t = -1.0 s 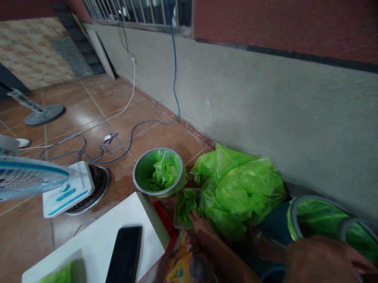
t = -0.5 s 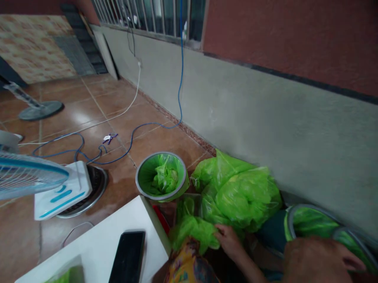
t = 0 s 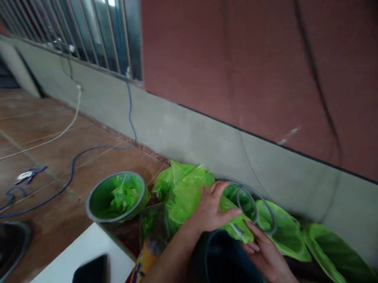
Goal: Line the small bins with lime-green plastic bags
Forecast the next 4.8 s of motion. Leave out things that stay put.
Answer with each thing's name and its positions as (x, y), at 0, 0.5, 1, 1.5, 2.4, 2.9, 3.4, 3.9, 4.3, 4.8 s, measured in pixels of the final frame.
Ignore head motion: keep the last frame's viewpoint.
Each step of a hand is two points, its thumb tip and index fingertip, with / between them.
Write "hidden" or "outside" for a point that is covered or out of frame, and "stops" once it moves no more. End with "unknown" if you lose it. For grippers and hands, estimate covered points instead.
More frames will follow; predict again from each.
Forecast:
lime-green plastic bag: (234, 220) outside outside outside outside outside outside outside outside outside
left hand: (243, 218)/(232, 187) outside outside (243, 262)/(235, 248) outside outside/(266, 281) (258, 250)/(263, 232) (231, 247)/(235, 234) outside outside
right hand: (246, 223)/(250, 231) outside outside unknown

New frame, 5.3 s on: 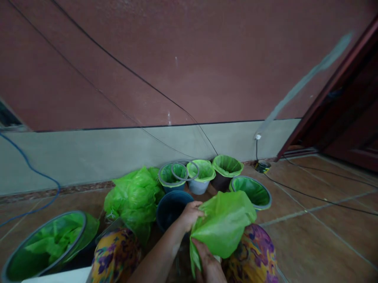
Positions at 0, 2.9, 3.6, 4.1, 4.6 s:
lime-green plastic bag: (223, 222) (210, 224) (201, 229) (216, 243) (209, 237)
left hand: (206, 216)/(206, 205) (158, 222)/(156, 225) (161, 225)/(159, 231) (173, 227)/(167, 236) (165, 223)/(163, 224)
right hand: (203, 277)/(192, 240) (264, 217)/(261, 212) (239, 224)/(232, 226) (262, 230)/(247, 231) (248, 220)/(245, 213)

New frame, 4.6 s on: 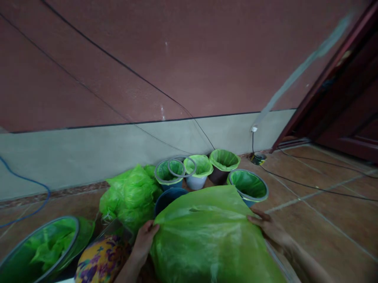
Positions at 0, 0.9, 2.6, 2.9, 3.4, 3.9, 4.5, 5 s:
lime-green plastic bag: (208, 236) (203, 218) (215, 251) (216, 250) (209, 242) (207, 224) (215, 242) (217, 248)
left hand: (162, 225)/(160, 226) (143, 208)/(145, 204) (186, 239)/(187, 233) (180, 240)/(181, 233) (155, 209)/(156, 203) (155, 225)/(160, 205) (167, 230)/(167, 229) (186, 242)/(186, 235)
right hand: (248, 216)/(244, 208) (254, 206)/(249, 202) (248, 230)/(232, 228) (255, 233)/(251, 218) (268, 227)/(260, 221) (254, 232)/(247, 214) (258, 233)/(264, 247) (242, 235)/(241, 241)

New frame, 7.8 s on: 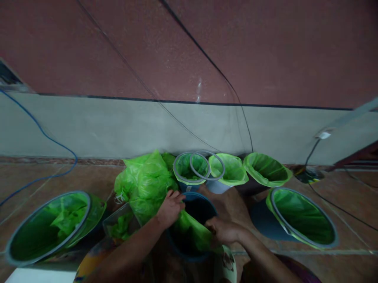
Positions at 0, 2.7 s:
left hand: (183, 209)/(184, 213) (177, 202)/(174, 200)
right hand: (211, 245)/(205, 233) (196, 204)/(198, 207)

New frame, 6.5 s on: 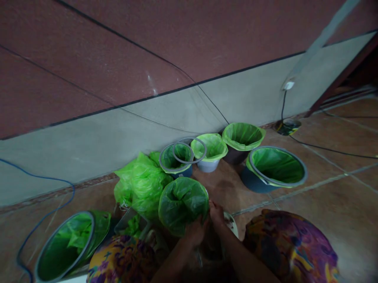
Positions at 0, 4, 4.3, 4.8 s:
lime-green plastic bag: (184, 205) (185, 214) (185, 210) (188, 211)
left hand: (207, 220)/(204, 217) (190, 192)/(191, 195) (192, 196)/(194, 197) (189, 188)/(188, 189)

